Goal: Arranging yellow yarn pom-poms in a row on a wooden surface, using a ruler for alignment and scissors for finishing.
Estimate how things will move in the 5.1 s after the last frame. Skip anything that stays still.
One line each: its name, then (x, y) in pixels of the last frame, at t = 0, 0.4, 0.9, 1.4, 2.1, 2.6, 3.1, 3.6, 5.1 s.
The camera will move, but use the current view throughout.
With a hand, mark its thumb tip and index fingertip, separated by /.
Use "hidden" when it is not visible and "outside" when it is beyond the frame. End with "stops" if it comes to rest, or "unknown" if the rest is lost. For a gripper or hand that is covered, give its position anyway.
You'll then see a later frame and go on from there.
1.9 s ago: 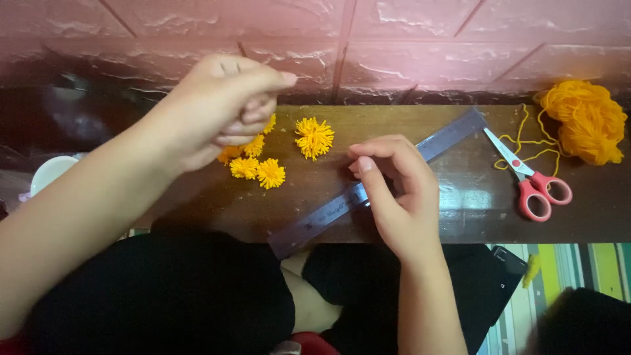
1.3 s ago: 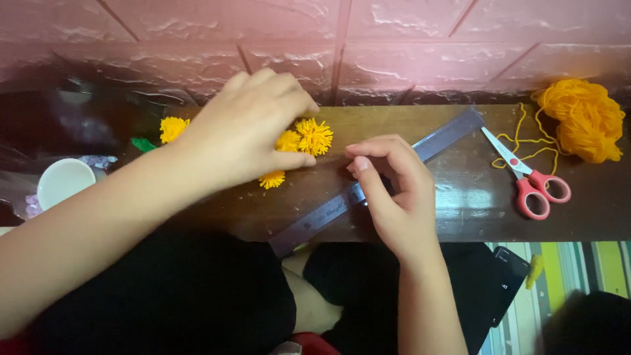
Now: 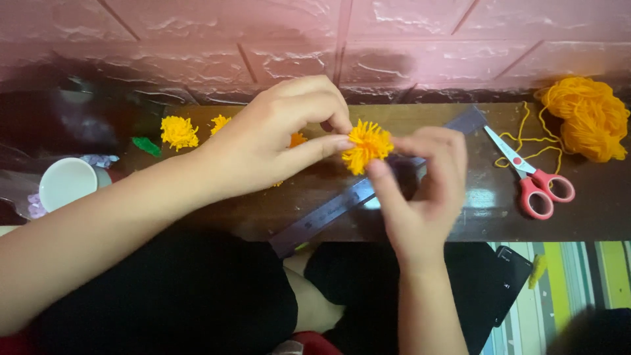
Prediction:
large shaggy yellow pom-pom: (368, 146) (363, 159) (359, 146) (362, 156) (367, 155) (371, 149) (369, 153) (368, 149) (362, 160)
left hand: (349, 143)/(339, 141) (354, 189)/(392, 135) (357, 181)/(374, 136) (345, 163)/(362, 145) (355, 150)/(355, 148) (360, 146)/(364, 143) (357, 145)/(371, 141) (356, 148)/(365, 142) (353, 148)/(370, 145)
right hand: (374, 158)/(394, 147) (386, 154)/(384, 156) (369, 165)/(382, 159) (382, 160)/(382, 164) (360, 176)/(400, 128) (362, 171)/(405, 120) (370, 169)/(394, 147) (369, 171)/(398, 144) (369, 170)/(387, 158)

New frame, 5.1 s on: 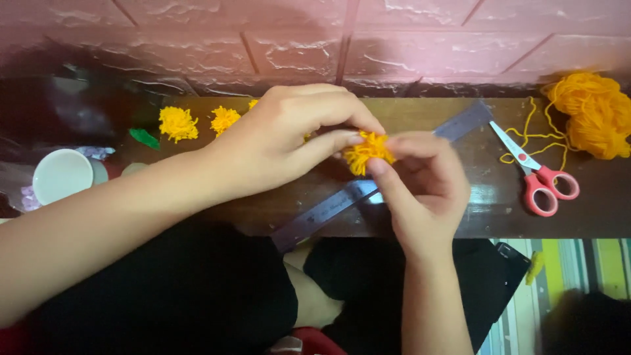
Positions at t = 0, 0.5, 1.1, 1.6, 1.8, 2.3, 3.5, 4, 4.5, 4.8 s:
large shaggy yellow pom-pom: (369, 153) (379, 142) (380, 148) (379, 150) (382, 147) (382, 147) (372, 154) (388, 144) stops
left hand: (360, 139)/(378, 137) (366, 139)/(387, 122) (360, 147)/(380, 131) (369, 155)/(371, 136) (367, 161)/(357, 141) (358, 142)/(360, 145) (358, 152)/(357, 150) (358, 140)/(359, 138) (358, 146)/(350, 140) (358, 140)/(357, 138)
right hand: (375, 163)/(393, 151) (389, 156)/(398, 155) (402, 150)/(418, 130) (381, 159)/(398, 164) (379, 161)/(399, 167) (386, 174)/(427, 154) (380, 158)/(386, 154) (402, 152)/(414, 152) stops

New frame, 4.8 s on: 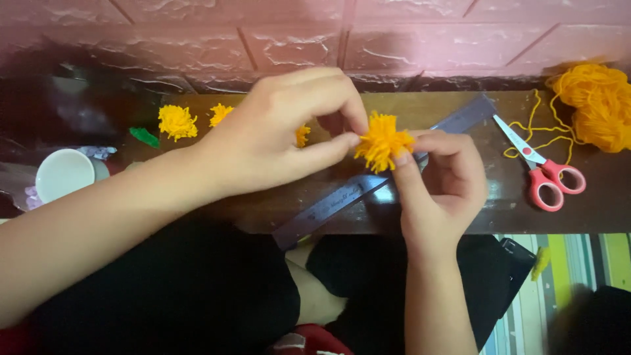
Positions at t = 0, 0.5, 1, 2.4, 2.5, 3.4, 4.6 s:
large shaggy yellow pom-pom: (384, 142) (375, 135) (366, 149) (361, 148) (364, 148) (367, 147) (363, 153)
left hand: (356, 136)/(355, 135) (350, 138)/(351, 133) (338, 149)/(341, 144) (345, 125)/(346, 117) (363, 152)/(363, 126) (356, 148)/(350, 144) (350, 147)/(361, 138)
right hand: (400, 151)/(412, 148) (421, 143)/(427, 149) (406, 149)/(427, 142) (376, 158)/(396, 151) (375, 159)/(393, 151) (385, 157)/(400, 156) (383, 150)/(403, 138)

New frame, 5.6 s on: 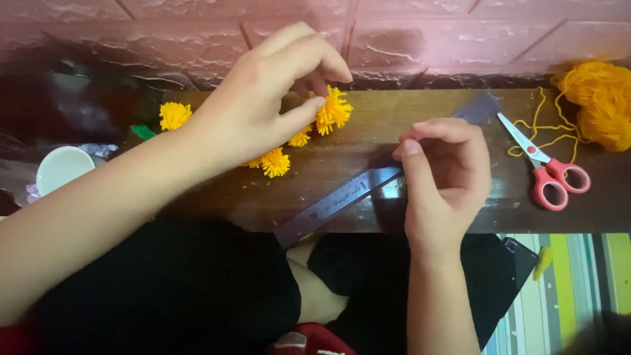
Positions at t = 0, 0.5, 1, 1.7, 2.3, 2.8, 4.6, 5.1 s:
large shaggy yellow pom-pom: (332, 109) (334, 129) stops
translucent blue ruler: (385, 172) (385, 172) (385, 172) (385, 172) (385, 172) (372, 184) (312, 176) (306, 178)
small yellow pom-pom: (300, 136) (300, 136) (283, 128) (287, 137) stops
left hand: (320, 98)/(340, 87) (308, 127)/(320, 89) (290, 140)/(291, 128) (300, 107)/(298, 107) (303, 148)/(288, 139) (277, 260)/(277, 233) (186, 193)/(212, 181) (190, 195)/(203, 179)
right hand: (409, 139)/(418, 133) (408, 138)/(417, 133) (407, 140)/(415, 134) (407, 141)/(413, 135) (376, 143)/(376, 133) (376, 155)/(384, 166) unknown

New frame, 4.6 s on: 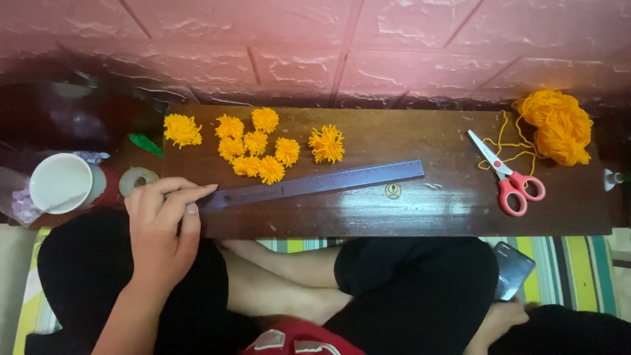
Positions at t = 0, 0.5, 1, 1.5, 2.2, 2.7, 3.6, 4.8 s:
small yellow pom-pom: (271, 170) (271, 170) (271, 170) (301, 165) (344, 156) (344, 153) (337, 157) (338, 164)
left hand: (186, 200)/(212, 189) (191, 201)/(203, 186) (269, 192)/(255, 162) (292, 157)/(290, 159) (336, 162)/(325, 151) (328, 153)/(326, 154) (334, 162)/(332, 160) (330, 161)/(329, 162)

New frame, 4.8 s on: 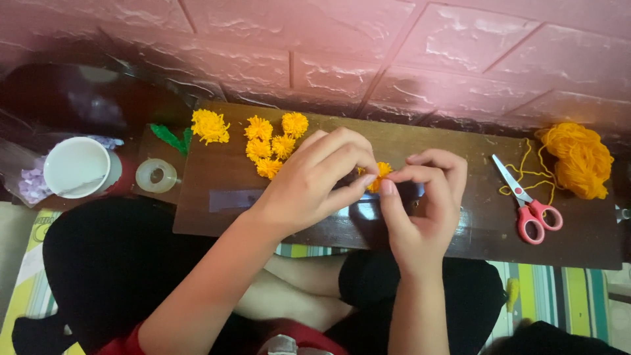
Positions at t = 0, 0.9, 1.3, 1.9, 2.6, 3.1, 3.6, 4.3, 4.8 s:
right hand: (388, 178)/(390, 179) (389, 183)/(399, 170) (384, 176)/(392, 170) (384, 178)/(392, 174) (382, 179)/(383, 181) (382, 180)/(381, 179) (393, 177)/(392, 167) (381, 178)/(384, 179) (382, 179)/(383, 178)

